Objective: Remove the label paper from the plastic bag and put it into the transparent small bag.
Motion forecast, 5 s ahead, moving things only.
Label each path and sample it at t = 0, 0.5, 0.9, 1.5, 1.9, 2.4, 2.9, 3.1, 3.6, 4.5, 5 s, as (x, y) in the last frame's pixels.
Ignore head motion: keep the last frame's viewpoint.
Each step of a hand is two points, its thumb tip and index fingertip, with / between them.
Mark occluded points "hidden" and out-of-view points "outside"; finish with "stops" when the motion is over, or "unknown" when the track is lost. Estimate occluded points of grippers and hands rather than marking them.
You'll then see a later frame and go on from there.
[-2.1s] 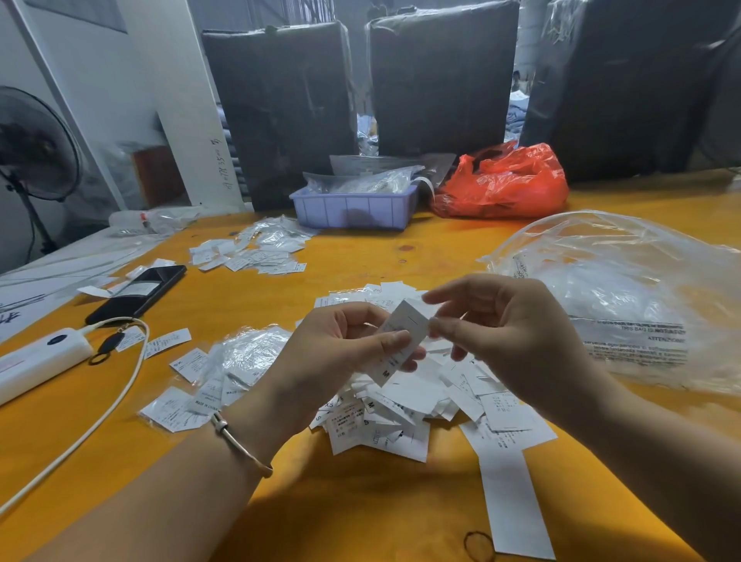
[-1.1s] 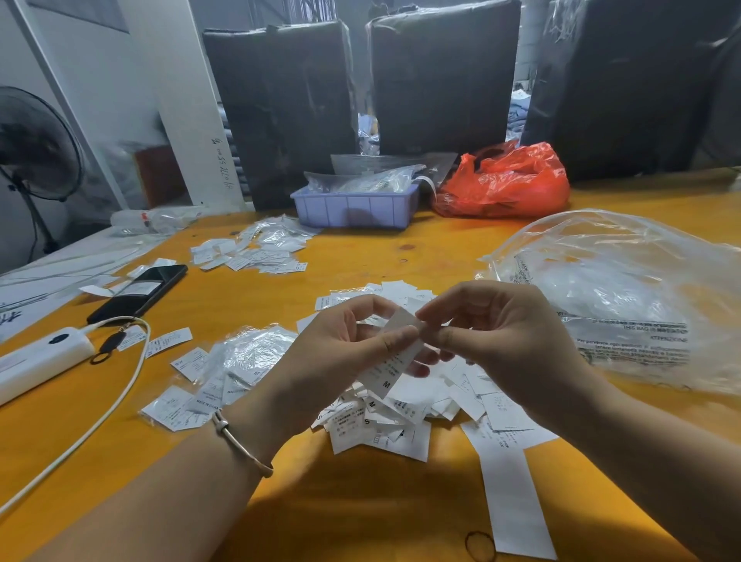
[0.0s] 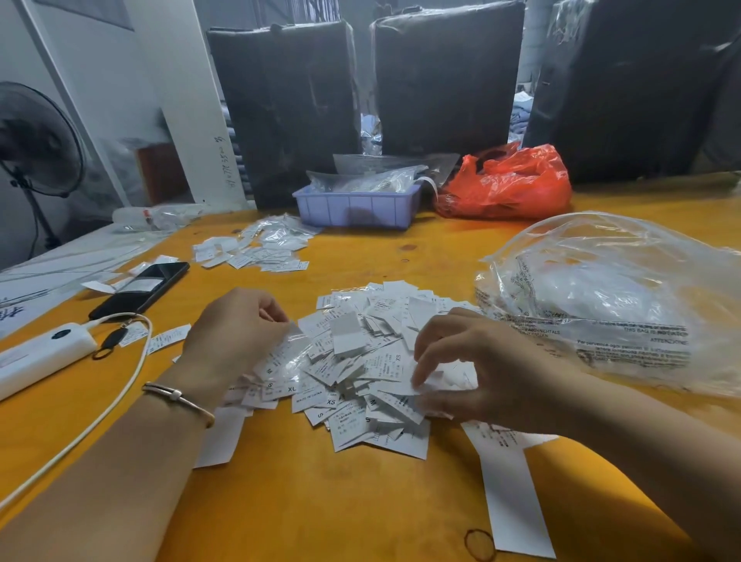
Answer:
white printed paper label: (396, 406) (425, 348) (410, 344) (401, 339) (403, 343) (404, 345) (405, 347) (404, 346) (405, 347) (413, 332) (406, 328)
left hand: (286, 320)/(286, 325) (341, 290)/(339, 288) (406, 355)/(408, 353) (396, 349)/(401, 350) (398, 353)/(400, 355) (398, 354)/(400, 357) (399, 357)/(404, 356) (398, 355)/(405, 356) (399, 357)/(407, 360) (414, 339)/(416, 342) (405, 338)/(410, 340)
right hand: (413, 400)/(409, 385) (436, 330)/(438, 338) (437, 318)/(449, 321) (593, 296)/(578, 302) (564, 286)/(574, 287) (544, 290)/(552, 273) (543, 249)/(561, 256) (538, 257)/(548, 249) (543, 272)/(566, 278) (447, 311)/(453, 289) (584, 269)/(563, 264)

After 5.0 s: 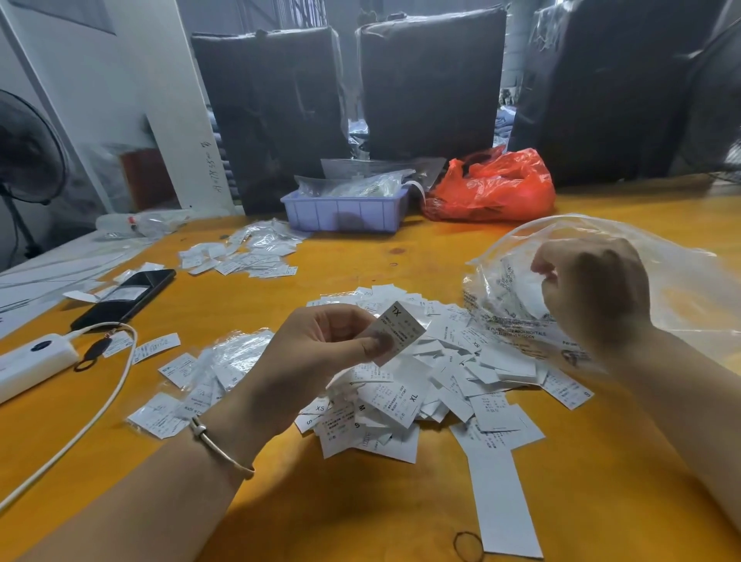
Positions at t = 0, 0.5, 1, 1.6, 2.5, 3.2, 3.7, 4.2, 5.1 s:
white printed paper label: (391, 333) (400, 334) (415, 363) (405, 338) (419, 322) (448, 293) (442, 301) (431, 326) (403, 325)
small transparent bag: hidden (430, 315) (416, 350) (405, 321) (400, 319) (390, 324) (391, 323) (393, 355) (386, 349)
left hand: (392, 342)/(397, 344) (397, 346)/(405, 339) (411, 373)/(416, 369) (405, 345)/(411, 340) (398, 337)/(400, 338) (393, 336)/(389, 329) (396, 337)/(394, 331) (402, 350)/(406, 351) (401, 337)/(406, 340)
right hand: (566, 270)/(546, 265) (420, 293)/(425, 320) (410, 355)/(434, 353) (408, 338)/(420, 334) (402, 335)/(403, 343) (445, 299)/(448, 285) (440, 304)/(442, 291) (430, 324)/(433, 326) (422, 313)/(415, 297)

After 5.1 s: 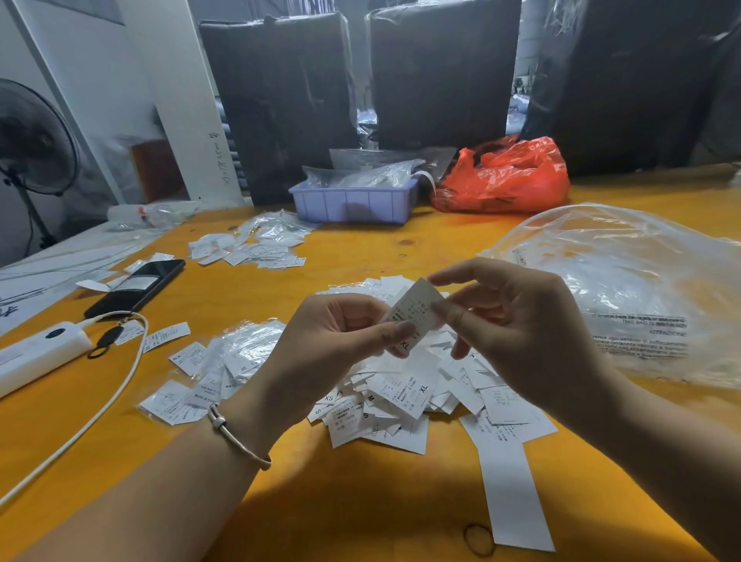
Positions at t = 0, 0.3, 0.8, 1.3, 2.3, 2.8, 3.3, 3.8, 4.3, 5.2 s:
white printed paper label: (413, 315) (405, 318) (393, 335) (394, 347) hidden hidden hidden hidden hidden hidden
small transparent bag: (396, 340) (392, 339) (391, 340) (394, 345) (270, 351) hidden hidden hidden hidden hidden
small transparent bag: hidden hidden hidden hidden hidden (535, 234) (404, 311) (398, 319) (389, 326) (396, 313)
left hand: (412, 327)/(416, 330) (408, 322)/(412, 327) (410, 321)/(416, 323) (408, 324)/(403, 325) (292, 317)/(278, 299) (352, 314)/(350, 300) (417, 336)/(406, 280) (390, 320)/(394, 322) (386, 318)/(380, 327) (390, 309)/(397, 312)
right hand: (433, 304)/(426, 287) (436, 302)/(406, 277) (417, 323)/(408, 286) (416, 319)/(424, 321) (548, 293)/(542, 302) (553, 231)/(552, 229) (434, 329)/(433, 301) (537, 246)/(527, 241) (543, 291)/(551, 294) (410, 350)/(417, 340)

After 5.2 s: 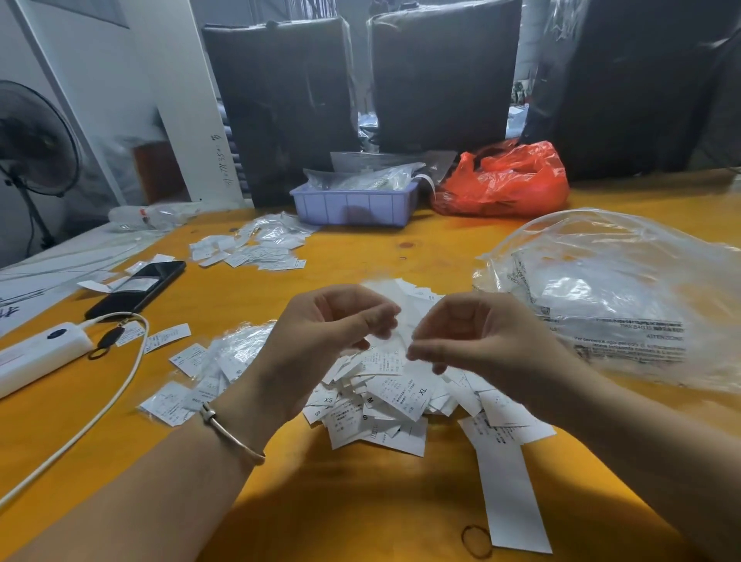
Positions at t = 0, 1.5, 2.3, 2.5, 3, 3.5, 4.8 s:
white printed paper label: (399, 394) (447, 295) (459, 282) (458, 281) (458, 280) (439, 297) (425, 330)
small transparent bag: (396, 315) (393, 322) (403, 322) (406, 321) (405, 323) (408, 334) (395, 351)
left hand: (390, 312)/(398, 314) (408, 336)/(409, 333) (406, 333)/(411, 330) (406, 334)/(411, 326) (407, 339)/(411, 320) (416, 352)/(423, 332) (416, 346)/(422, 350)
right hand: (410, 353)/(417, 343) (436, 304)/(451, 258) (448, 286)/(455, 241) (449, 287)/(456, 235) (448, 281)/(462, 217) (432, 298)/(441, 230) (428, 318)/(416, 298)

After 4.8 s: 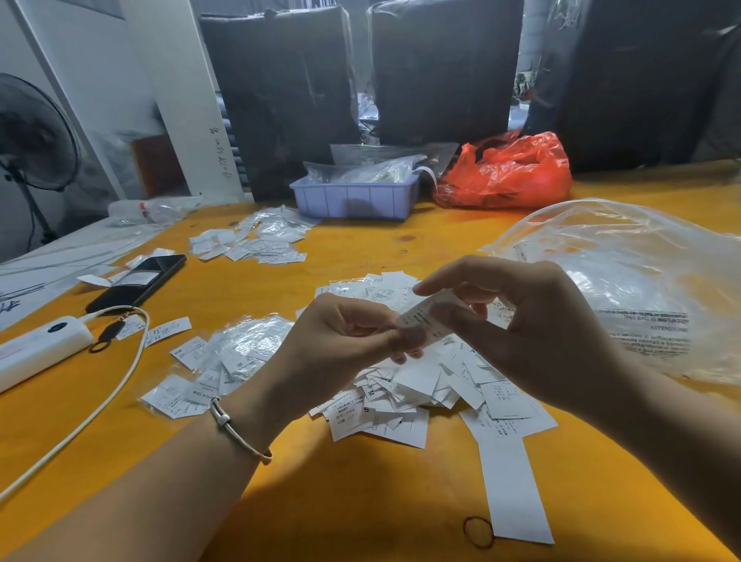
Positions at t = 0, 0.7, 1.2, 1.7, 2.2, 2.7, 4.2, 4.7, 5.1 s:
white printed paper label: (426, 321) (393, 341) (400, 337) (338, 324) hidden hidden hidden hidden hidden
small transparent bag: (396, 343) (392, 345) (402, 335) (341, 318) (286, 344) hidden hidden hidden hidden
small transparent bag: hidden hidden hidden hidden hidden hidden (409, 301) (406, 305) (391, 307)
left hand: (417, 338)/(423, 342) (412, 313)/(426, 318) (427, 325)/(420, 299) (352, 307)/(346, 315) (293, 327)/(290, 333) (309, 299)/(302, 282) (394, 317)/(390, 322) (402, 311)/(397, 325) (385, 302)/(385, 324)
right hand: (429, 310)/(417, 290) (415, 324)/(405, 309) (423, 328)/(430, 327) (458, 299)/(459, 296) (544, 291)/(554, 287) (579, 264)/(564, 266) (423, 321)/(423, 324) (426, 318)/(427, 322) (413, 379)/(412, 335)

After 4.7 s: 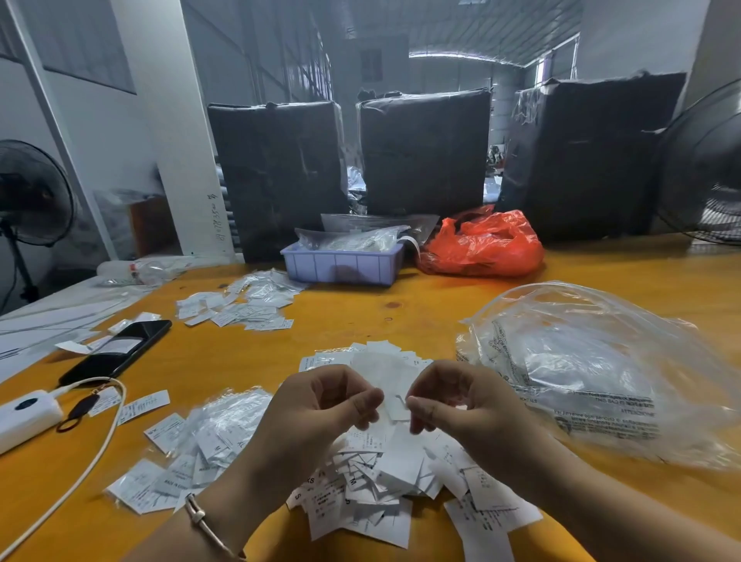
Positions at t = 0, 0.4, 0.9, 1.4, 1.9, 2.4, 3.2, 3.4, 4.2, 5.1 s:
white printed paper label: (402, 458) (402, 458) (407, 464) (423, 382) (442, 356) (440, 362) (448, 358) (443, 361) (444, 363) (427, 386)
small transparent bag: (388, 388) (373, 389) (378, 382) (371, 379) (381, 391) (387, 395) (392, 395) (391, 390) (397, 397) (386, 408)
left hand: (383, 396)/(379, 410) (368, 385)/(367, 407) (366, 385)/(362, 393) (364, 392)/(366, 393) (377, 400)/(378, 404) (387, 408)/(385, 409) (386, 406)/(386, 403) (385, 403)/(379, 398) (395, 414)/(397, 404) (398, 417)/(399, 409)
right hand: (407, 401)/(408, 406) (394, 468)/(394, 417) (389, 461)/(392, 439) (453, 405)/(421, 390) (439, 369)/(436, 351) (435, 372)/(429, 341) (448, 358)/(438, 333) (434, 364)/(423, 345) (438, 362)/(427, 351) (430, 382)/(408, 348)

